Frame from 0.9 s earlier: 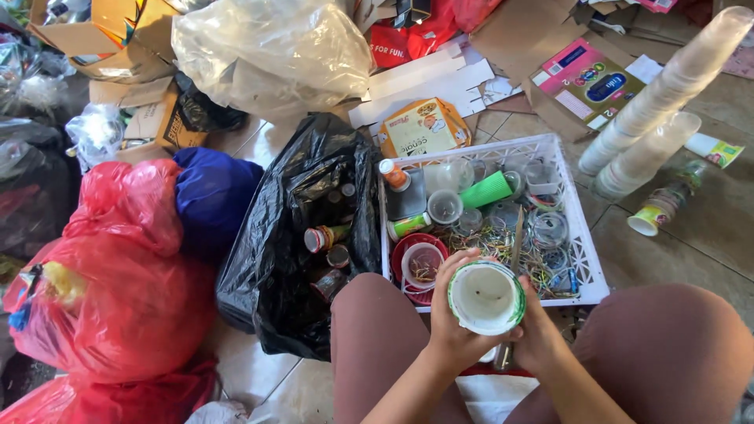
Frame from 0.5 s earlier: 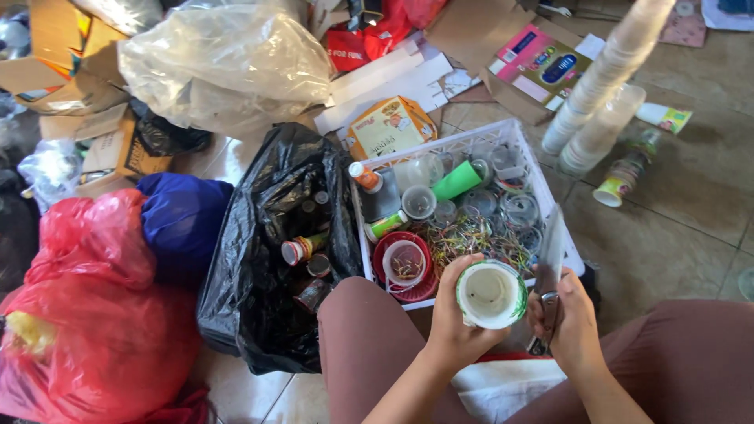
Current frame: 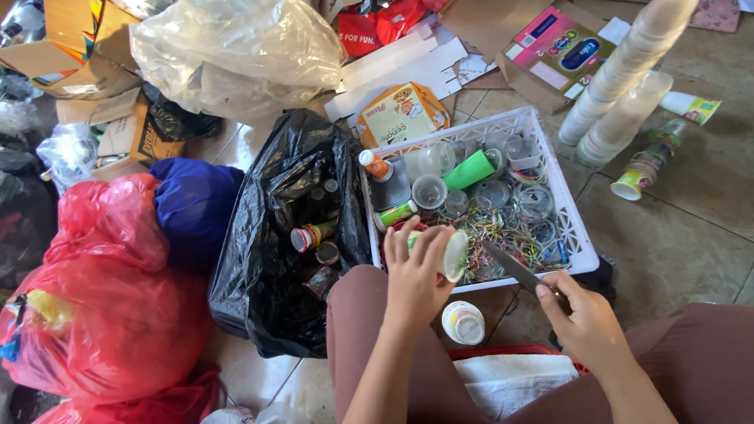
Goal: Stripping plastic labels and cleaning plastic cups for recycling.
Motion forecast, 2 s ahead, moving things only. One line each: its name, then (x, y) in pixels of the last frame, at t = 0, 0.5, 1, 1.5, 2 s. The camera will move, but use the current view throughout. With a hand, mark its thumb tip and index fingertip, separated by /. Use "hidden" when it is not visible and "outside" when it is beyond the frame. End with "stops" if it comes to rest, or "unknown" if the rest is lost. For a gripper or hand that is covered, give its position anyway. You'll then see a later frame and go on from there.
white plastic cup with green label: (443, 252) (446, 267) stops
knife with metal blade: (530, 279) (515, 284) (516, 289) (519, 293) (517, 296)
left hand: (452, 270)/(449, 230) (450, 289)/(459, 240) (450, 294)/(460, 244) (448, 291)/(460, 244) (448, 285)/(453, 243)
right hand: (543, 293)/(540, 288) (528, 299)/(508, 269) (535, 305)/(511, 278) (541, 307)/(518, 284) (533, 309)/(510, 283)

